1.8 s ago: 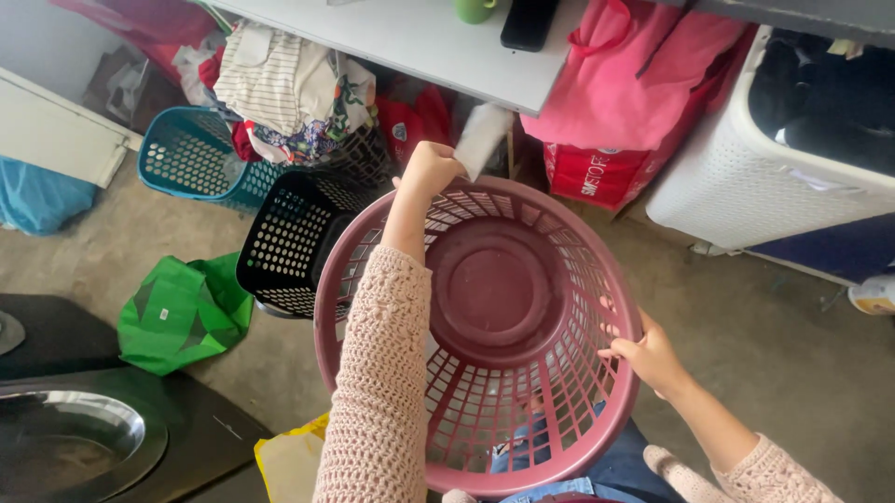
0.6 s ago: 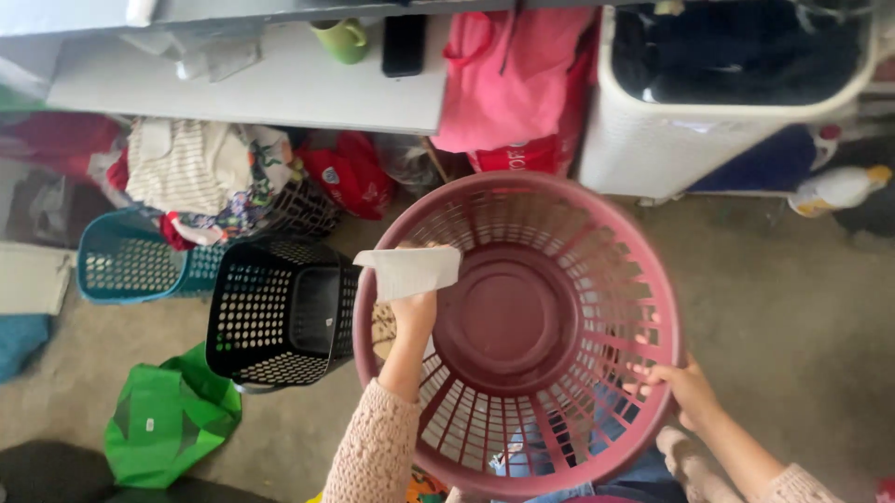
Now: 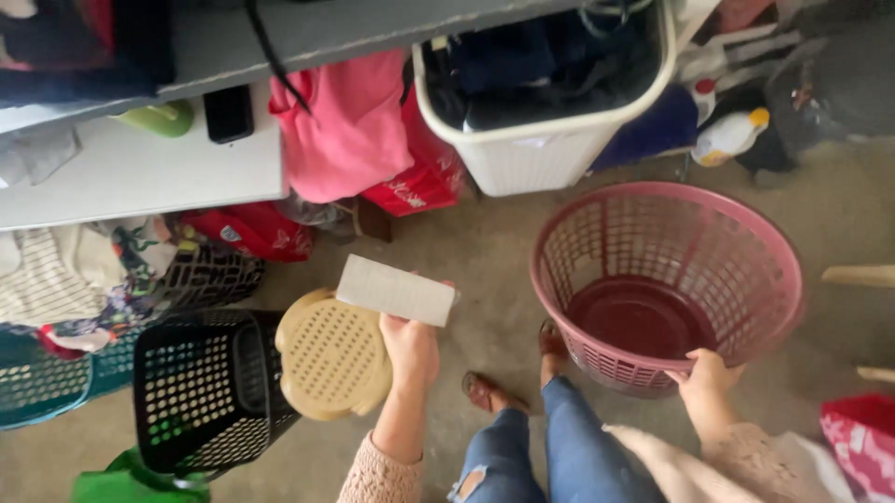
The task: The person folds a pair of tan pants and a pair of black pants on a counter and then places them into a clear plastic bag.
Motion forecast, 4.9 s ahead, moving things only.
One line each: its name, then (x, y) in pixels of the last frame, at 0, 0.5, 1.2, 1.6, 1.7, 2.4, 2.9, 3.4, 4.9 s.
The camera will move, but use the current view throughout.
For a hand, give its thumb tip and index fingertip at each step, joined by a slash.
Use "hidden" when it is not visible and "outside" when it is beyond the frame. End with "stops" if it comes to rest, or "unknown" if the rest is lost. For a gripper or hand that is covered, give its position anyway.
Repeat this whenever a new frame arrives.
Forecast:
round pink laundry basket: (663, 286) (690, 239) (628, 284) stops
white paper receipt: (397, 291) (483, 250) (365, 237) (280, 245) (291, 240) (374, 141) (379, 143) (356, 105) hidden
left hand: (434, 292)/(422, 277) (512, 254)/(501, 242) (437, 238)/(425, 225) (373, 231)/(361, 219) (380, 217)/(372, 204) (403, 139)/(432, 121) (401, 151)/(444, 126) (323, 277)/(350, 245) outside/(7, 481)
right hand: (689, 350)/(735, 336) (671, 318)/(662, 313) (452, 271)/(468, 195) (406, 213)/(408, 193) (410, 188)/(415, 169) (398, 62)/(396, 48) (401, 64)/(387, 15) (395, 107)/(393, 77) outside

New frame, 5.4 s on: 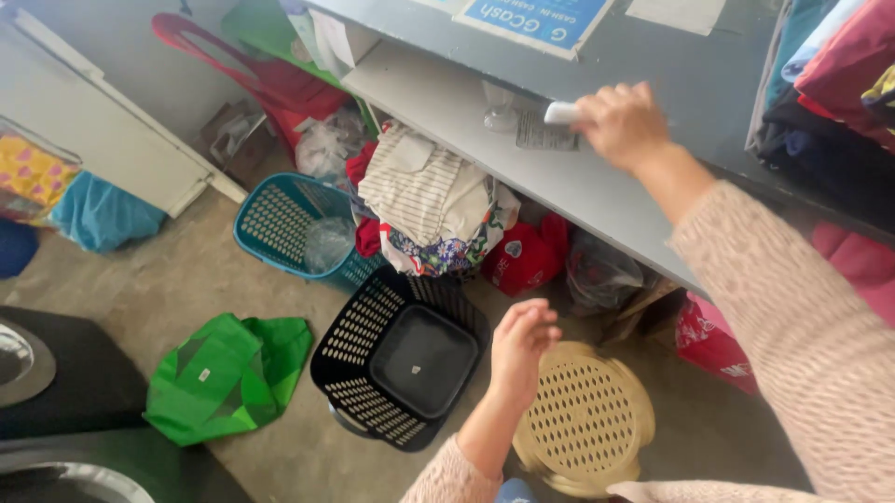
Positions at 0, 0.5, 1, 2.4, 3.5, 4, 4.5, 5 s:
white roll of plastic bags: (585, 110) (617, 313) (627, 349) (690, 365) (761, 372) (729, 380) (728, 390) (765, 393)
clear plastic bag: hidden hidden (725, 316) (752, 435) (736, 488) (744, 443) (774, 447) (768, 475)
left hand: (534, 312)/(542, 307) (601, 284)/(614, 265) (632, 336)/(642, 305) (722, 367)/(720, 339) (788, 394)/(794, 361) (777, 388)/(779, 372) (801, 376)/(790, 371) (846, 417)/(837, 393)
right hand: (587, 131)/(583, 117) (632, 313)/(630, 290) (801, 286)/(793, 287) (798, 397)/(775, 393) (862, 397)/(817, 336) (792, 361)/(767, 371) (850, 362)/(812, 379) (830, 395)/(804, 396)

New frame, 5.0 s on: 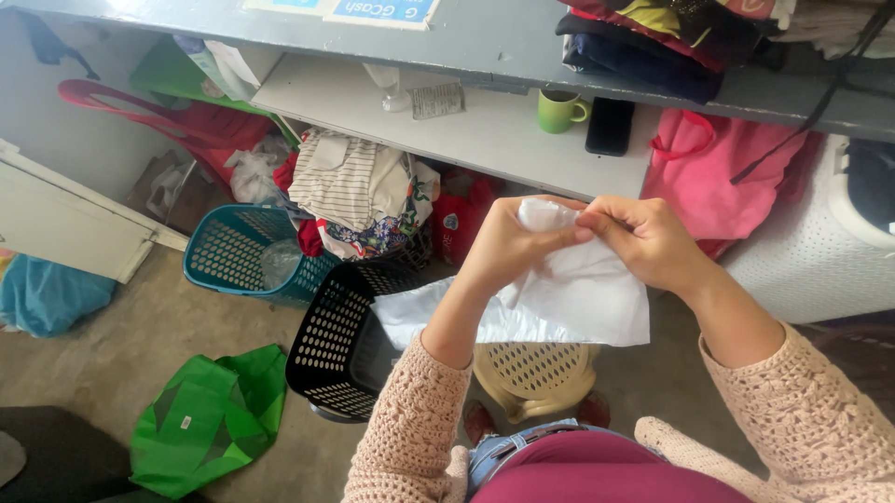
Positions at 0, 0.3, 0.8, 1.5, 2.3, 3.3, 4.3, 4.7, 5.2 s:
white roll of plastic bags: (531, 231) (525, 232) (446, 215) (419, 83) (464, 45) (464, 45) (464, 45) (464, 45) hidden
clear plastic bag: (559, 296) (556, 303) (543, 307) (569, 238) (562, 213) (644, 240) (621, 376) (654, 370) (504, 298)
left hand: (581, 226)/(581, 213) (569, 215)/(576, 211) (464, 172)/(478, 169) (421, 48)/(424, 53) (502, 88)/(501, 89) (563, 263)/(574, 239) (475, 378)/(509, 353) (635, 405)/(612, 364) (535, 306)/(535, 295)
right hand: (586, 218)/(581, 229) (589, 217)/(582, 229) (579, 252)/(584, 255) (632, 208)/(632, 214) (606, 199)/(584, 205) (731, 252)/(728, 251) (771, 272)/(758, 309) (735, 342)/(684, 325) (581, 318)/(571, 301)

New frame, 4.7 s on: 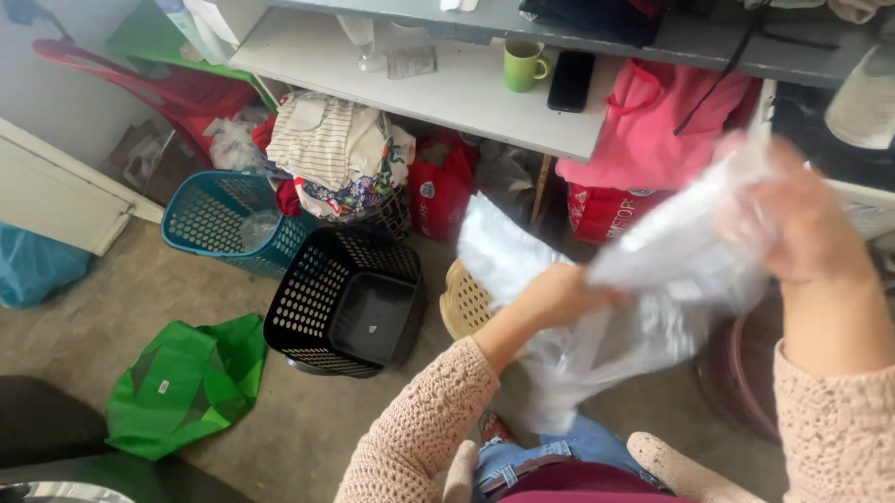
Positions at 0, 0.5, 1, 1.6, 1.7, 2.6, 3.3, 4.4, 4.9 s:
clear plastic bag: (636, 286) (493, 236) (529, 255) (581, 214) (575, 213) (449, 311) (458, 276) (507, 266) (546, 296)
left hand: (618, 331)/(596, 298) (523, 239)/(524, 232) (379, 266)/(396, 246) (413, 256)/(435, 252) (329, 275)/(382, 233) (499, 288)/(494, 297) (451, 312)/(446, 280) (389, 296)/(408, 292) (529, 298)/(519, 283)
right hand: (712, 229)/(665, 223) (568, 255)/(559, 242) (678, 251)/(648, 237) (703, 232)/(687, 202) (707, 225)/(676, 218) (512, 315)/(499, 291) (553, 282)/(548, 278) (593, 263)/(590, 265) (597, 303)/(589, 292)

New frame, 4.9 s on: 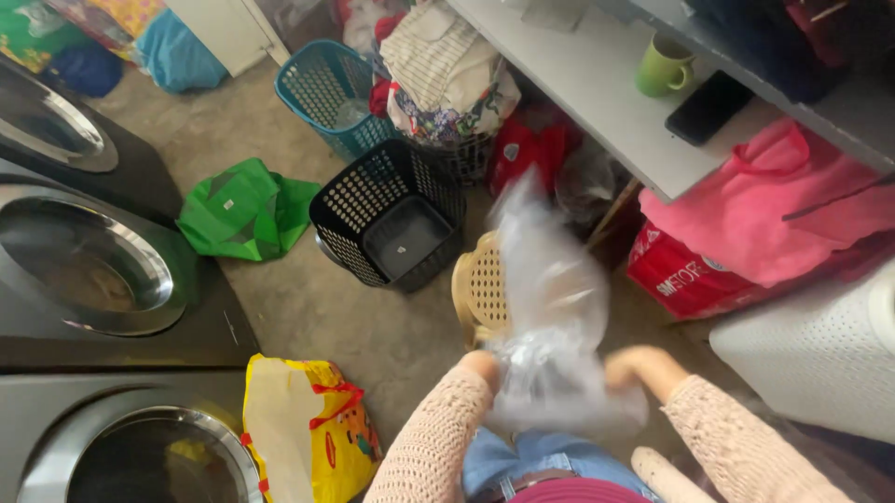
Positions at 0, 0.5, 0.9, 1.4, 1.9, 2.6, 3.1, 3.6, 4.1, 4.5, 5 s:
clear plastic bag: (552, 321) (618, 124) (537, 327) (550, 267) (516, 260) (541, 247) (523, 250) (554, 315) (566, 294) (544, 280) (577, 282)
left hand: (533, 314)/(532, 294) (494, 180)/(431, 160) (468, 320)/(478, 322) (413, 262)/(419, 277) (484, 260)/(506, 261) (523, 314)/(486, 250) (489, 268)/(509, 271) (460, 295)/(415, 246) (504, 265)/(516, 274) (438, 221)/(448, 213) (525, 352)/(514, 343)
right hand: (597, 356)/(597, 341) (615, 236)/(617, 229) (604, 303)/(583, 305) (669, 250)/(655, 261) (619, 271)/(625, 259) (623, 240)/(600, 240) (568, 289)/(563, 270) (628, 242)/(607, 244) (623, 276)/(635, 253) (601, 385)/(626, 366) (600, 298)/(612, 252)

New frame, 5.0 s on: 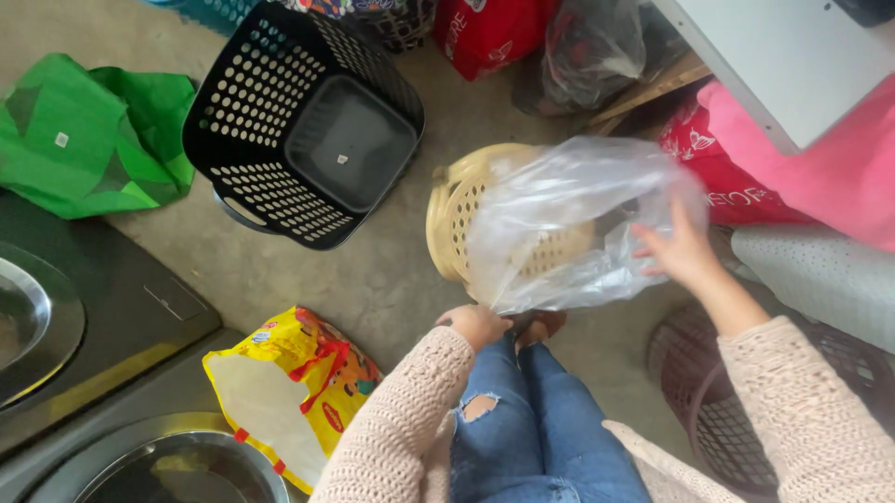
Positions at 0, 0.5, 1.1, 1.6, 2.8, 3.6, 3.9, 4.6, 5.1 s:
clear plastic bag: (580, 226) (548, 256) (537, 256) (536, 231) (526, 238) (542, 232) (554, 230) (541, 241) (538, 240)
left hand: (522, 315)/(505, 299) (493, 288)/(474, 257) (516, 212)/(492, 201) (488, 209)/(485, 187) (514, 280)/(520, 270) (488, 263)/(469, 231) (505, 269)/(484, 227) (502, 279)/(473, 249) (512, 277)/(483, 253)
right hand: (612, 249)/(628, 188) (655, 289)/(680, 290) (624, 345)/(617, 339) (584, 303)/(577, 291) (554, 231)/(547, 218) (612, 228)/(602, 213) (625, 215)/(597, 213) (593, 313)/(600, 279) (809, 288)/(820, 217)

